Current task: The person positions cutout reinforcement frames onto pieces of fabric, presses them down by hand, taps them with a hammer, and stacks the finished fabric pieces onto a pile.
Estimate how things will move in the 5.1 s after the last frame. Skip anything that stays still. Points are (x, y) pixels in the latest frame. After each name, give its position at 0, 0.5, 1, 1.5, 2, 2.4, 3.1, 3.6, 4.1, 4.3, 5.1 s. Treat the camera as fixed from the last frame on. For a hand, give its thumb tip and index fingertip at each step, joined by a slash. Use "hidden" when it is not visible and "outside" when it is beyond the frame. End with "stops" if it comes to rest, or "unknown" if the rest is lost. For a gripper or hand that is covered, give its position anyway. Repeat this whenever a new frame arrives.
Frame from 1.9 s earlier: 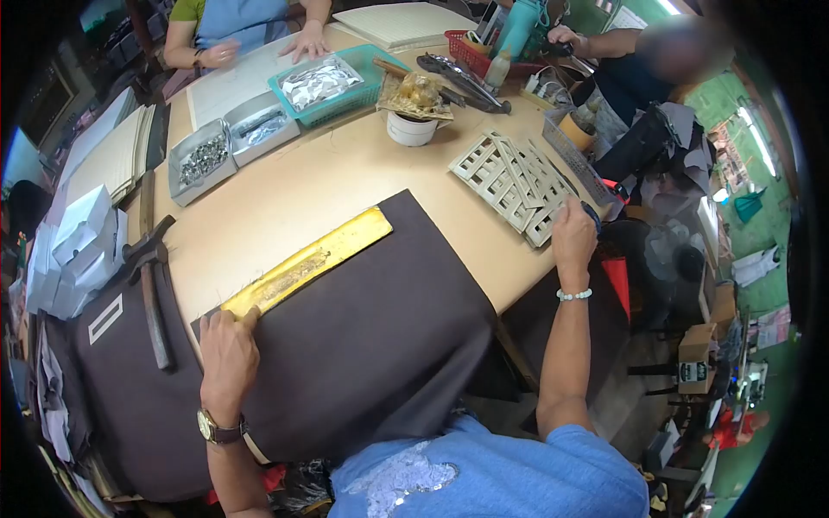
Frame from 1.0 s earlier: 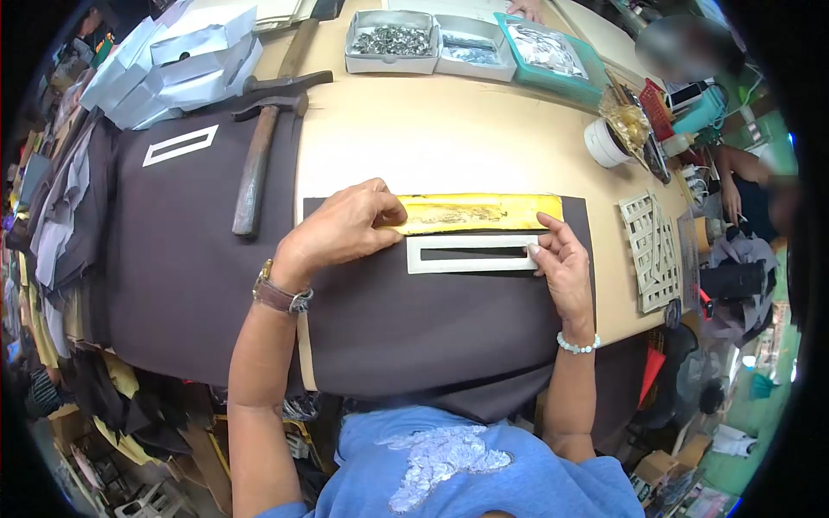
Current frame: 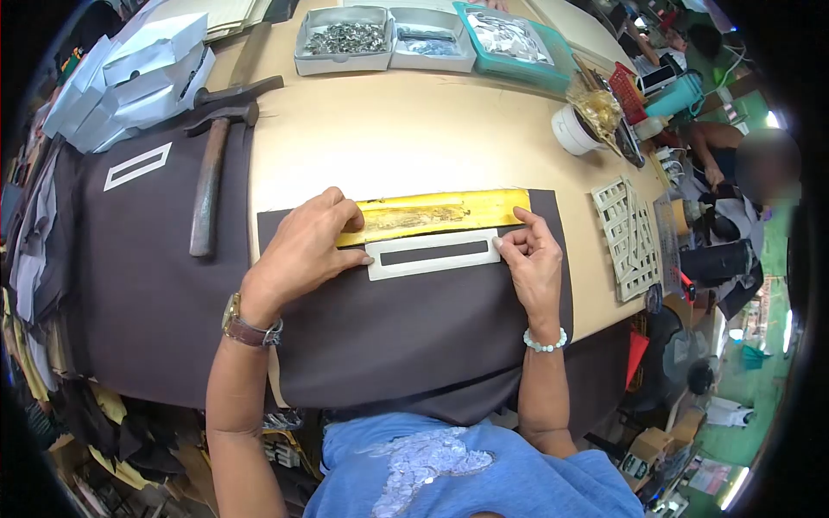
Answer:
yellow guide strip: (430, 215) (430, 215) (430, 215) (430, 215) (430, 215) (418, 202) (452, 126) stops
dark brown fabric piece: (408, 321) (408, 321) (408, 321) (408, 321) (408, 321) (408, 321) (433, 302) (151, 396) (162, 324) (167, 288) (161, 285)
white cutout reinforcement frame: (433, 254) (429, 253) (435, 251) (435, 251) (435, 251) (435, 251) (435, 251) (54, 321) (117, 183) (123, 175) (127, 176)
left hand: (363, 256)/(352, 228) (361, 257)/(352, 229) (351, 295)/(378, 267) (339, 296)/(378, 268) (353, 302)/(375, 264) (314, 327)/(290, 282) (337, 344)/(293, 309) unknown
right hand: (501, 240)/(513, 213) (495, 242)/(497, 236) (416, 274)/(408, 238) (504, 262)/(509, 222) (476, 292)/(478, 250) (510, 232)/(515, 197) (550, 269)/(573, 253) (245, 245)/(281, 235) (218, 179)/(217, 179) (225, 166)/(224, 159) (216, 180)/(220, 159)

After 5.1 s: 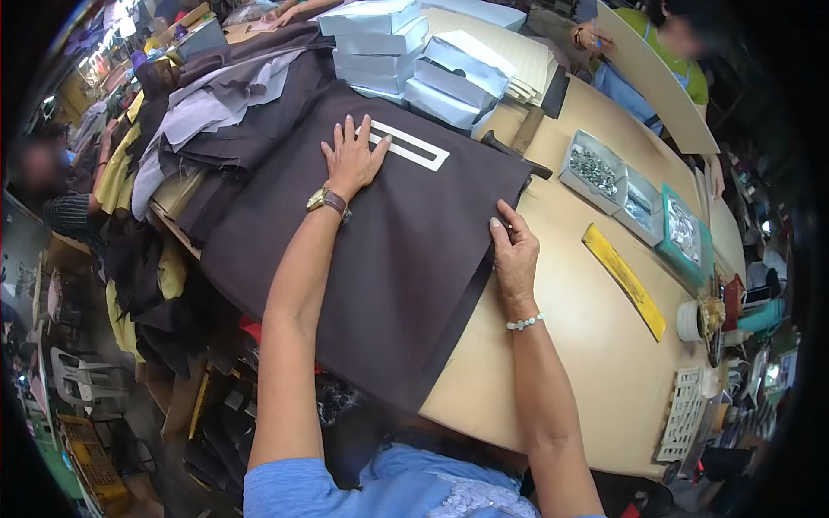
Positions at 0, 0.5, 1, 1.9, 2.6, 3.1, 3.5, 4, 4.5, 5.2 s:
wooden-handled hammer: hidden hidden (526, 183) (548, 207) (490, 219) stops
dark brown fabric piece: (641, 515) (641, 515) (641, 515) (641, 515) (641, 515) (641, 515) (645, 511) (611, 405) (594, 384) (545, 407)
left hand: (388, 141)/(364, 117) (444, 155)/(418, 128) (449, 155)/(418, 129) (455, 165)/(415, 130) (422, 153)/(421, 136) (429, 135)/(427, 101) (563, 376)/(581, 321) (561, 397)/(558, 365) (555, 359)/(580, 316) (557, 466)/(577, 415)
right hand: (493, 219)/(497, 204) (517, 216)/(529, 198) (527, 192)/(536, 190) (558, 186)/(576, 176) (507, 310)/(535, 275) (609, 489)/(620, 495) (622, 515)/(616, 509) (640, 389)/(642, 362) (603, 427)/(633, 414) (621, 292)/(641, 280)

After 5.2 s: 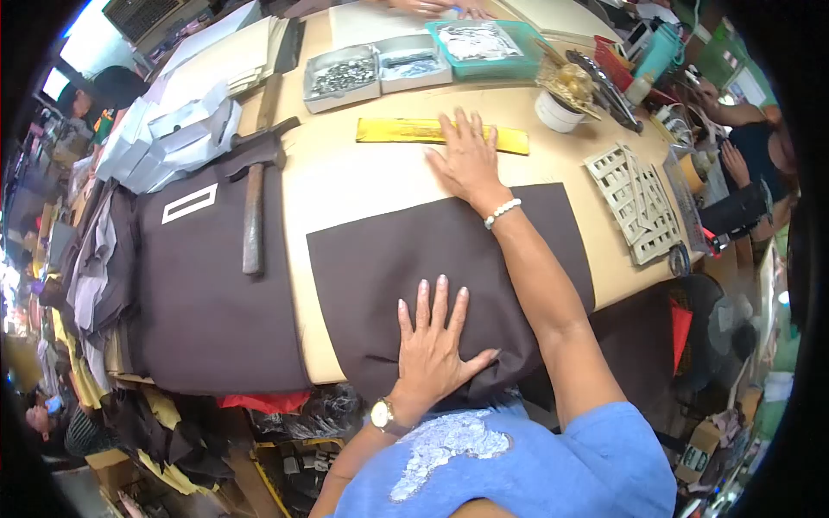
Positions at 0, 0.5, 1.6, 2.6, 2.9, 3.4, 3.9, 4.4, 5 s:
yellow guide strip: (435, 132) (446, 140) (439, 244) (440, 228) stops
left hand: (492, 353)/(462, 292) (485, 364)/(463, 302) (370, 285)/(348, 253) (367, 282)/(359, 255) stops
right hand: (425, 148)/(441, 119) (437, 153)/(452, 127) (534, 238)/(545, 217) (524, 243)/(534, 211) stops

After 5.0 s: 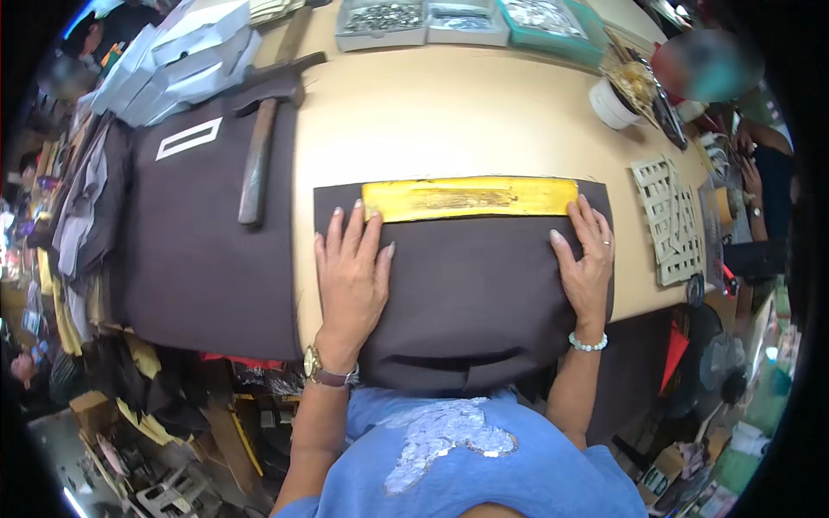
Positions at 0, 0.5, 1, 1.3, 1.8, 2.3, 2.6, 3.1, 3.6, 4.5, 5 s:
white cutout reinforcement frame: hidden hidden (682, 204) (679, 205) (682, 171) (484, 240) stops
left hand: (384, 251)/(375, 215) (385, 244)/(378, 208) (404, 225)/(417, 197) (399, 231)/(415, 198) (409, 210)/(412, 204) (407, 198)/(409, 192) (409, 230)/(408, 194) (409, 236)/(407, 194) (408, 234)/(408, 195) (383, 266)/(424, 244) (389, 268)/(423, 242)
right hand: (555, 235)/(573, 206) (559, 226)/(573, 207) (665, 237)/(678, 227) (675, 243)/(685, 238) (706, 232)/(718, 216) (548, 229)/(554, 202) (543, 230)/(550, 205) (545, 232)/(561, 206) (543, 230)/(553, 214) (520, 252)/(521, 209) (436, 279)/(438, 235)

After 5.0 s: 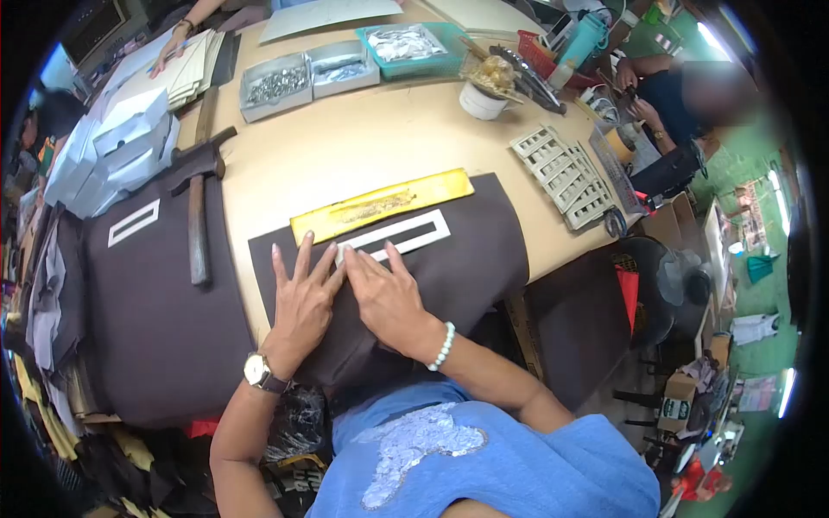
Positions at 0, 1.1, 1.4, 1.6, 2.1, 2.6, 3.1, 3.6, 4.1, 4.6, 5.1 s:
yellow guide strip: (381, 205) (377, 207) (362, 177) (370, 139) stops
dark brown fabric piece: (434, 278) (434, 278) (434, 278) (434, 278) (434, 278) (403, 281) (175, 448) (152, 356) (161, 300) (160, 300) (168, 296)
white cutout reinforcement frame: (395, 241) (395, 241) (395, 241) (395, 241) (395, 241) (372, 254) (123, 470) (103, 266) (134, 221) (138, 217) (139, 217)
left hand: (323, 290)/(344, 260) (338, 291)/(337, 268) (341, 298)/(344, 269) (341, 296)/(333, 261) (319, 287)/(288, 254) (306, 305)/(299, 279) unknown
right hand: (363, 286)/(353, 250) (401, 215)/(404, 188) (384, 184)/(380, 162) (382, 152)/(385, 118) (489, 214)/(516, 197) (485, 223)/(492, 221) (194, 355)/(176, 348) (168, 220)/(173, 181) (188, 172)/(197, 134) (195, 166)/(202, 130) (201, 148)/(211, 130)

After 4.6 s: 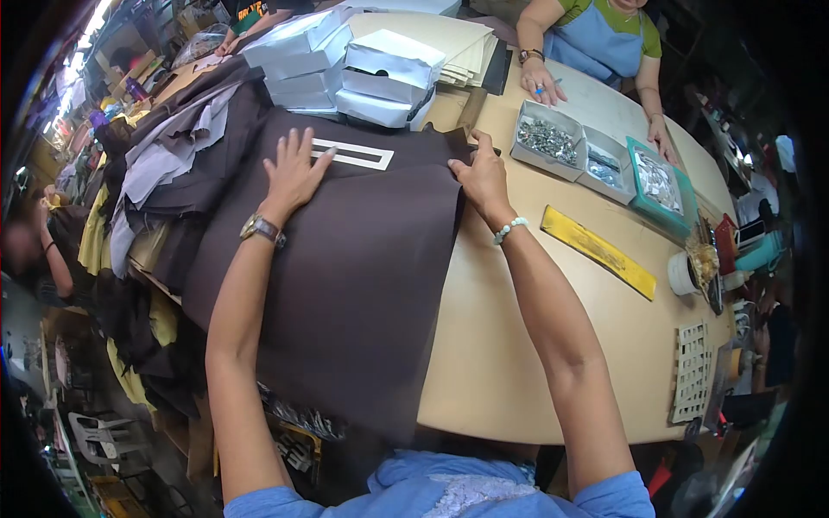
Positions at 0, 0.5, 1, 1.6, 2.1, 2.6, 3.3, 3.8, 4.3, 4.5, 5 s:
wooden-handled hammer: hidden hidden (471, 167) (441, 194) (392, 217) (424, 201) stops
left hand: (332, 155)/(305, 130) (381, 169)/(363, 138) (389, 169)/(363, 145) (395, 174)/(379, 140) (390, 168)/(379, 142) (372, 154)/(361, 135) (364, 147)/(357, 137) (367, 150)/(350, 146) (350, 149)/(334, 125) (383, 169)/(371, 129) (541, 404)/(562, 360)
right hand: (451, 162)/(474, 132) (475, 154)/(486, 141) (438, 199)/(460, 154) (440, 156)/(467, 118) (388, 192)/(405, 161) (412, 262)/(438, 221) (566, 418)/(591, 396) (507, 369)/(527, 336) (654, 458)/(669, 460) (620, 466)/(633, 466) (643, 498)/(638, 491)

